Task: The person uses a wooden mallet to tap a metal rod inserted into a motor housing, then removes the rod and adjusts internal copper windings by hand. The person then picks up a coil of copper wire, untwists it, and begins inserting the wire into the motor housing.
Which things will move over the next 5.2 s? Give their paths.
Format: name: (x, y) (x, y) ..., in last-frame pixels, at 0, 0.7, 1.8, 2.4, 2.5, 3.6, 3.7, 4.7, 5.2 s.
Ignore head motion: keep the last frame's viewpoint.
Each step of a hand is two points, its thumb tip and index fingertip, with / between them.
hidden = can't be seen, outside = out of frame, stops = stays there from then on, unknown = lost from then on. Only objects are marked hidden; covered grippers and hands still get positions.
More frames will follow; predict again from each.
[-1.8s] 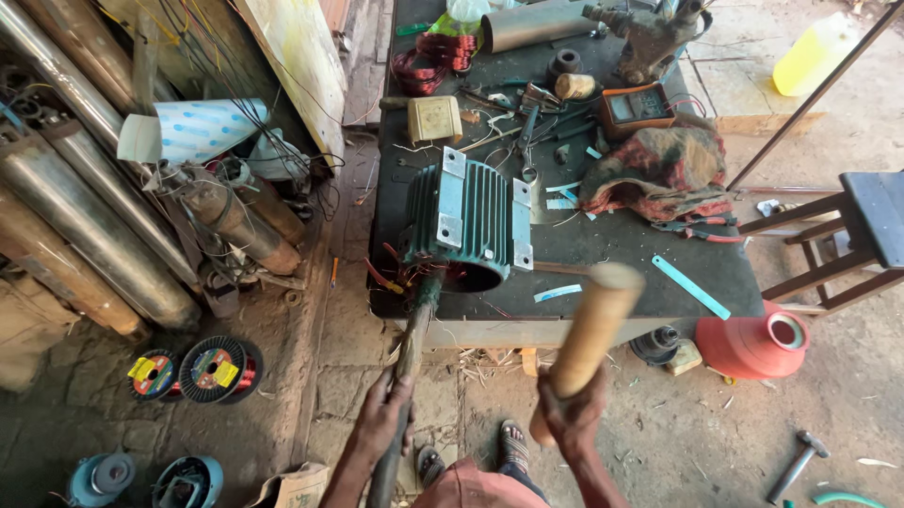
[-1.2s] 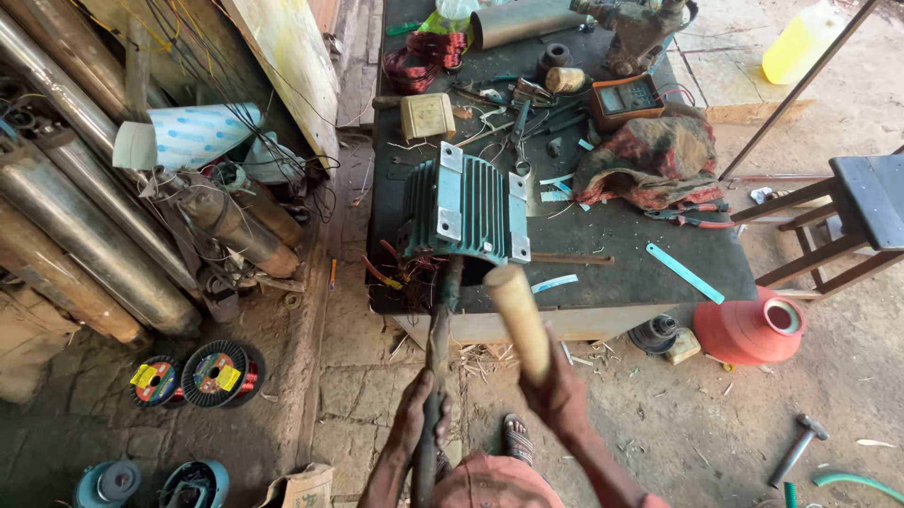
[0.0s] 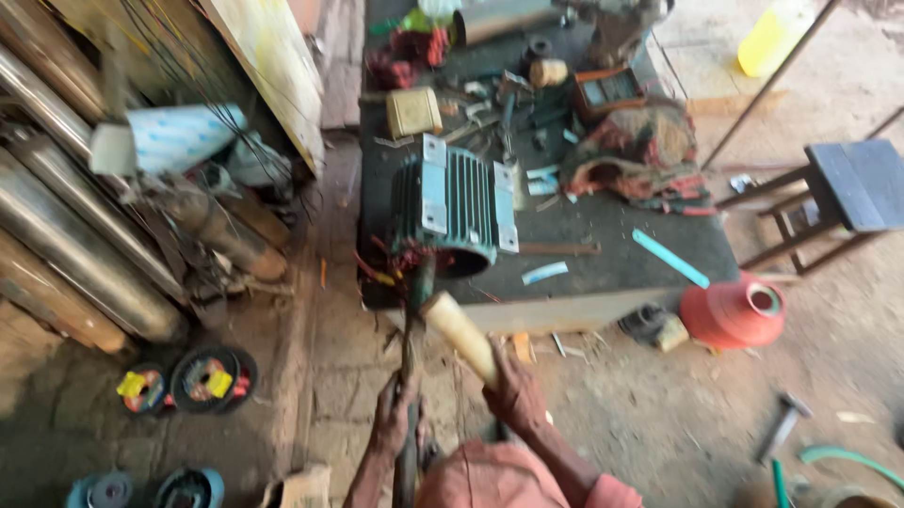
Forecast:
pale wooden mallet stick: (477, 353) (505, 358) (522, 351) (519, 338) (466, 355) (513, 343) (556, 327) (510, 314) (550, 363)
dark metal rod: (411, 374) (428, 377) (442, 376) (402, 378) (413, 379) (403, 370) (400, 369) (430, 367) (454, 377)
left hand: (414, 375)/(423, 369) (415, 384)/(443, 379) (441, 362)/(454, 370) (400, 356)/(410, 359) (410, 368)/(419, 365) (403, 369)/(412, 370) (399, 367)/(408, 360) (414, 362)/(435, 380) (456, 378)/(463, 372)
right hand: (490, 381)/(496, 331) (523, 380)/(514, 331) (541, 388)/(541, 325) (505, 360)/(536, 324) (480, 398)/(492, 344) (508, 380)/(539, 334) (523, 365)/(567, 333) (526, 345)/(534, 300) (524, 370)/(572, 328)

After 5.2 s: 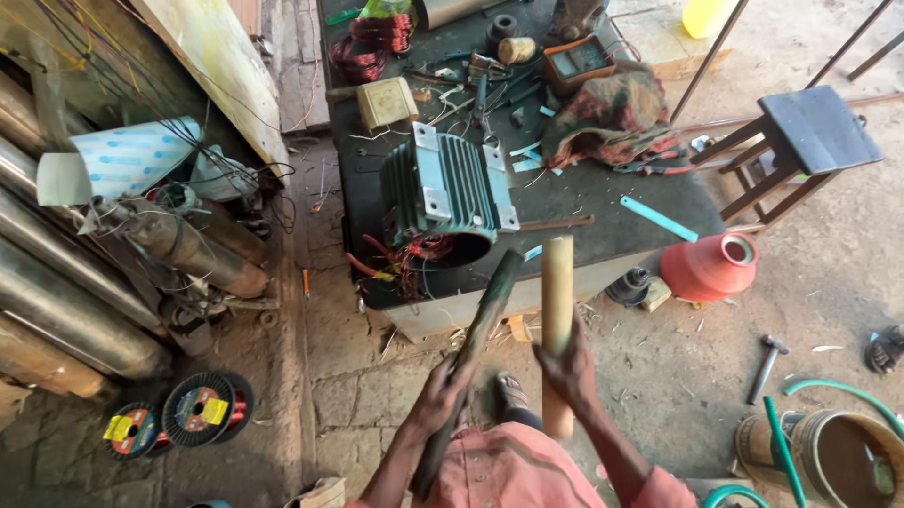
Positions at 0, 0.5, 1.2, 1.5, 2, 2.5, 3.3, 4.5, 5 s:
pale wooden mallet stick: (558, 336) (539, 167) stops
dark metal rod: (468, 364) (523, 199) stops
left hand: (469, 364)/(474, 358) (531, 258)/(522, 232) (430, 274)/(435, 249) (418, 283)/(425, 253) (415, 272)/(419, 253) (415, 272)/(420, 253) (420, 274)/(423, 258) (425, 260)/(427, 243) (420, 266)/(422, 242)
right hand: (534, 347)/(575, 299) (545, 198)/(550, 167) (446, 280)/(451, 254) (444, 284)/(448, 258) (442, 276)/(439, 255) (422, 280)/(421, 272) (424, 273)/(428, 269) (429, 269)/(429, 263) (461, 243)/(454, 262)

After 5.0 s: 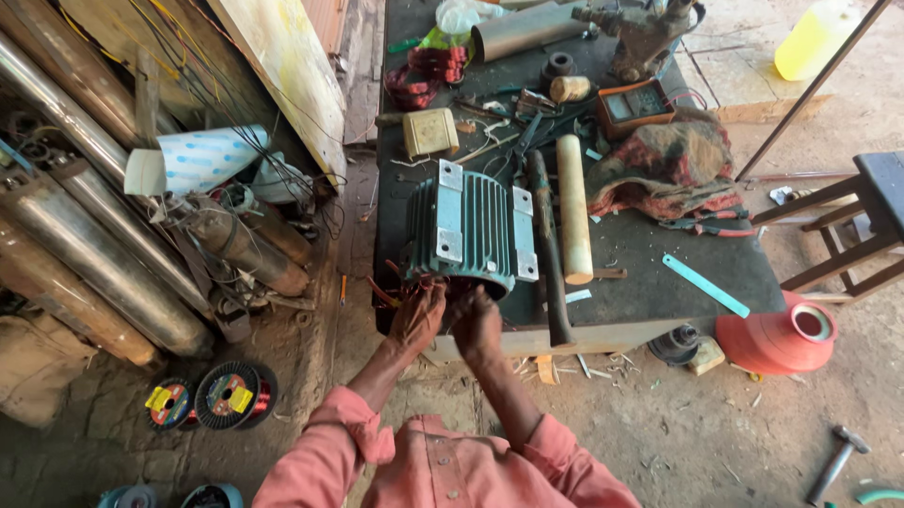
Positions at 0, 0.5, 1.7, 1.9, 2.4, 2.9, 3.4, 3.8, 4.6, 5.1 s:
left hand: (439, 297)/(445, 273) (440, 298)/(447, 279) (395, 270)/(381, 257) (410, 301)/(362, 276) (432, 272)/(392, 264) (431, 268)/(392, 244) (420, 293)/(382, 270) (434, 327)/(427, 293) (422, 318)/(425, 289) (440, 300)/(442, 279)
right hand: (482, 281)/(472, 299) (453, 301)/(446, 280) (452, 291)/(446, 279) (458, 297)/(458, 289) (445, 298)/(446, 281) (430, 307)/(424, 277) (455, 318)/(454, 306) (485, 317)/(487, 307) (458, 314)/(466, 295) (448, 306)/(450, 288)

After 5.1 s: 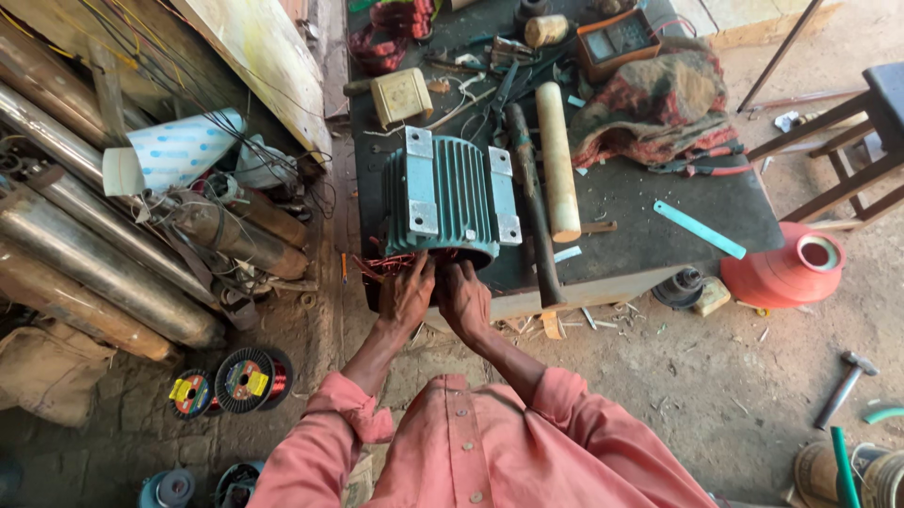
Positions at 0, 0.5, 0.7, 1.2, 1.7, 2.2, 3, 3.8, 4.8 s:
left hand: (430, 271)/(430, 250) (423, 272)/(432, 249) (420, 278)/(433, 249) (423, 282)/(434, 247) (429, 272)/(438, 243) (434, 263)/(438, 238) (435, 263)/(437, 249) (418, 315)/(423, 297) (411, 285)/(417, 270)
right hand: (438, 277)/(439, 259) (452, 266)/(430, 240) (451, 268)/(431, 237) (451, 267)/(437, 236) (453, 266)/(440, 241) (451, 263)/(444, 246) (452, 255)/(448, 240) (469, 296)/(468, 284) (441, 289)/(448, 292)

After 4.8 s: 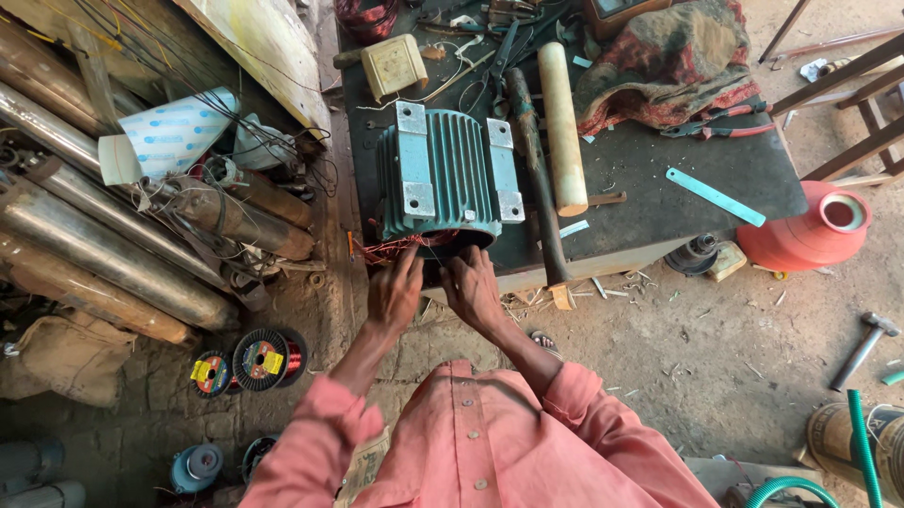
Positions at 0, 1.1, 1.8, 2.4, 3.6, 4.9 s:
left hand: (414, 265)/(419, 251) (437, 255)/(437, 237) (432, 257)/(435, 227) (450, 280)/(450, 251) (429, 247)/(420, 243) (434, 246)/(431, 247)
right hand: (444, 269)/(451, 271) (447, 275)/(456, 273) (469, 229)/(463, 247) (460, 251)/(463, 261) (440, 258)/(447, 260) (466, 262)/(464, 268)

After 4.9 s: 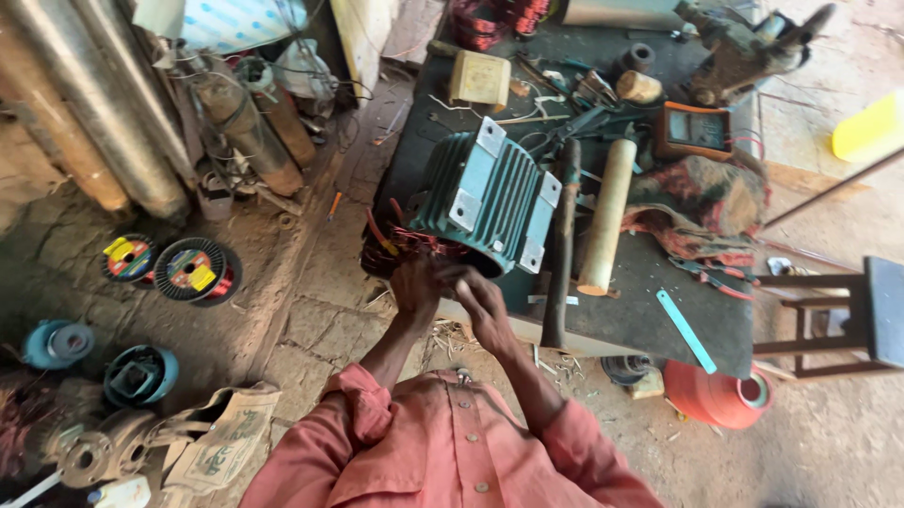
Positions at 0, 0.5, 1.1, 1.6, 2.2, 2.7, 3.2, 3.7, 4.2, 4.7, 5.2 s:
large dark scissors: (576, 124) (576, 124) (576, 124) (584, 104) (405, 296) (387, 324) (430, 328) (483, 323) (487, 302) (484, 293) (479, 290)
left hand: (434, 251)/(430, 252) (430, 254)/(426, 252) (434, 260)/(429, 260) (428, 279)/(421, 275) (400, 289)/(430, 285) (340, 277)/(380, 297) (393, 288)/(427, 290) (447, 269)/(427, 246) (444, 274)/(430, 247) (434, 260)/(430, 256) (432, 263)/(433, 256)
right hand: (460, 282)/(455, 285) (536, 284)/(541, 277) (532, 139)/(540, 113) (554, 103)/(568, 69) (421, 348)/(418, 322) (430, 339)/(410, 337) (430, 375)/(435, 336) (473, 351)/(484, 331) (485, 325)/(490, 307) (487, 315)/(491, 292) (479, 318)/(486, 292)

